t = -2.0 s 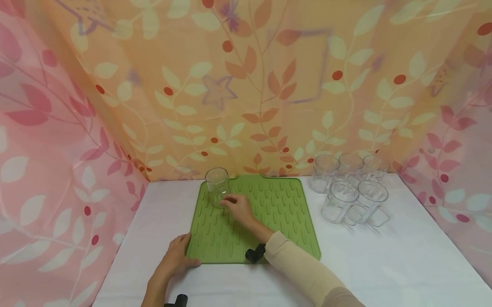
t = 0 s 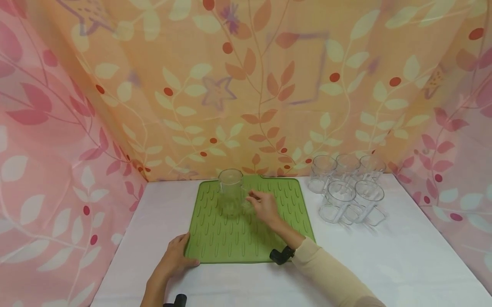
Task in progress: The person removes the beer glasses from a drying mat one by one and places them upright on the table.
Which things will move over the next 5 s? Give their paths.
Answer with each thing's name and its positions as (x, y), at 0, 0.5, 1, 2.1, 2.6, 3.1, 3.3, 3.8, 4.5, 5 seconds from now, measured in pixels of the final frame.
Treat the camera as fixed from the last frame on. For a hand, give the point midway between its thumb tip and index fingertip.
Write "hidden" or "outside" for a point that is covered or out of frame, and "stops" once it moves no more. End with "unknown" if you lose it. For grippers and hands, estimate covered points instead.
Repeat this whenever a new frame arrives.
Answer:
clear glass beer mug: (231, 192) (242, 190) (250, 189) (265, 199) (265, 199) (265, 200) (265, 200) (264, 199) (259, 197) (258, 199)
right hand: (245, 197) (257, 195) (267, 196) (283, 205) stops

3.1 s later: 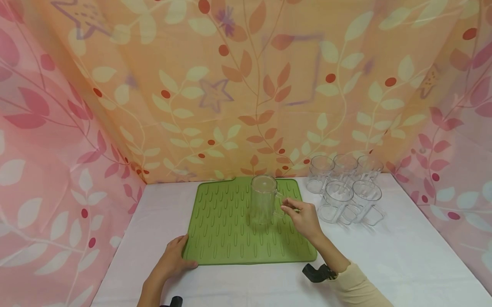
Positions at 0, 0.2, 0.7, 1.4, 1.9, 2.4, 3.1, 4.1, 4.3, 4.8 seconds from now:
clear glass beer mug: (263, 200) (263, 201) (262, 199) (257, 197) (256, 200) (256, 204) (253, 209) (250, 215) stops
right hand: (281, 206) (282, 206) (280, 207) (279, 207) (279, 209) (278, 211) (275, 216) (270, 223) stops

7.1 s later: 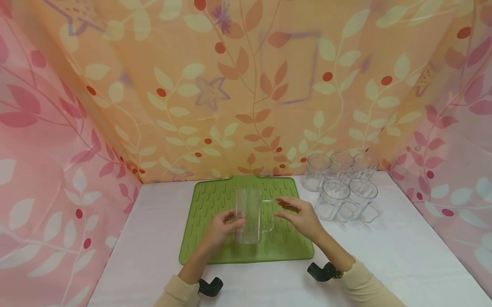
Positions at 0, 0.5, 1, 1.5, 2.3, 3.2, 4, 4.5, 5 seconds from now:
clear glass beer mug: (248, 216) (250, 217) (252, 218) (252, 218) (254, 220) (260, 221) (289, 215) (315, 217) (344, 224)
left hand: (243, 218) (246, 220) (245, 221) (246, 221) (245, 223) (243, 230) (217, 231) (196, 234) (188, 244)
right hand: (274, 208) (276, 208) (274, 209) (275, 210) (275, 214) (283, 217) (315, 216) (342, 221) (371, 228)

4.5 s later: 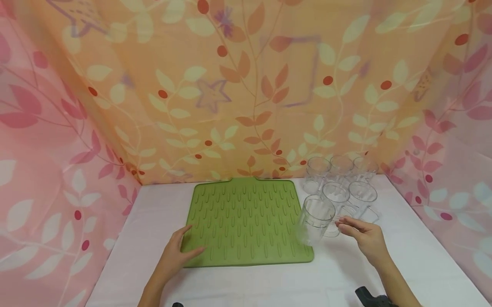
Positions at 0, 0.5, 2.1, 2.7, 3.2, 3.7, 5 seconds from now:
clear glass beer mug: (315, 220) (344, 227) (409, 186) (392, 194) (383, 204) stops
left hand: (196, 236) (187, 246) (185, 256) stops
right hand: (342, 224) (371, 231) (442, 198) (418, 204) (409, 213) (407, 213) (404, 218)

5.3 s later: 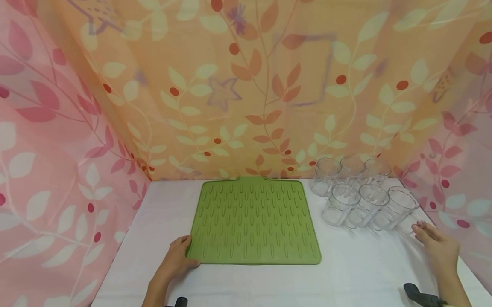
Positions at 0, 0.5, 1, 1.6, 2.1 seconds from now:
right hand: (418, 226) (421, 224) (430, 224) (432, 217) unknown

